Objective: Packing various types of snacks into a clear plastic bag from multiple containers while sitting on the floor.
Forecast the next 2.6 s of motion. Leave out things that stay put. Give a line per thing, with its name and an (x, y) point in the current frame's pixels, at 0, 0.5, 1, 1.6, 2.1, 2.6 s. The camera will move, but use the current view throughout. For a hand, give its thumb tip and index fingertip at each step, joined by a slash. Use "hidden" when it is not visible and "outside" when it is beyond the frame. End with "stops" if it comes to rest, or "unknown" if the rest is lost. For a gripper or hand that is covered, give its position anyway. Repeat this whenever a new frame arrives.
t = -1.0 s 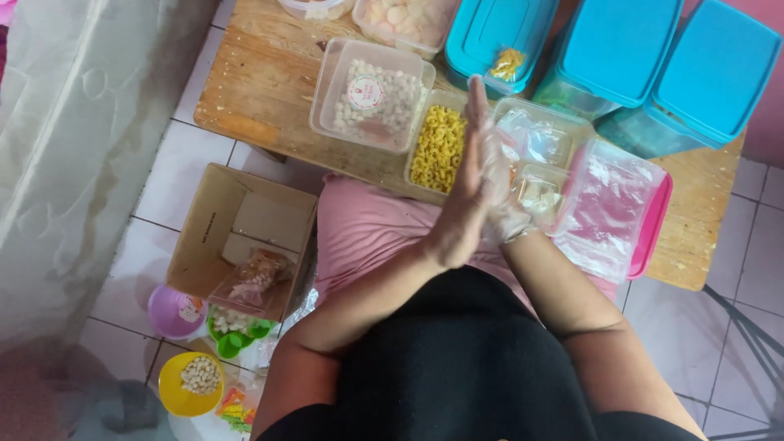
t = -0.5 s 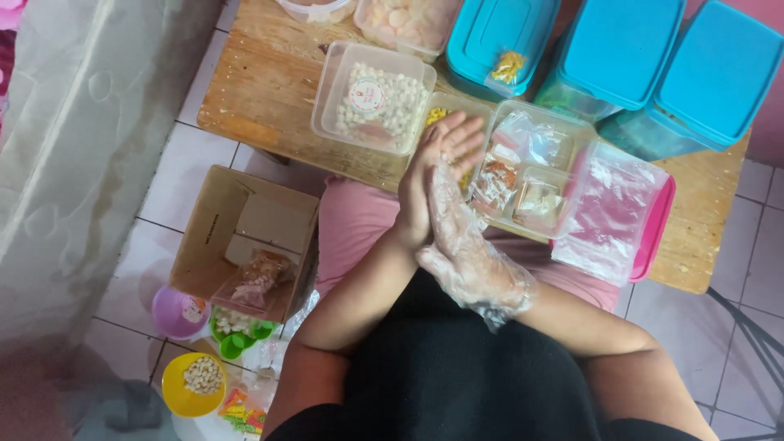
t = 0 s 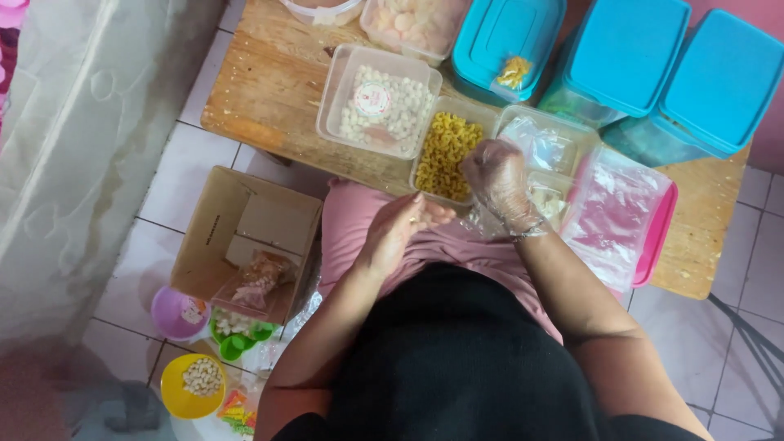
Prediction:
left hand: (422, 193)/(443, 202) (396, 215)/(371, 191) (409, 222)/(388, 198) (413, 225)/(396, 203) (410, 230)/(397, 210) (415, 224)/(412, 215)
right hand: (466, 159)/(473, 167) (460, 122)/(458, 107) (463, 115)/(454, 111) (461, 143)/(453, 138) (446, 115)/(442, 114) (556, 176)/(554, 170)

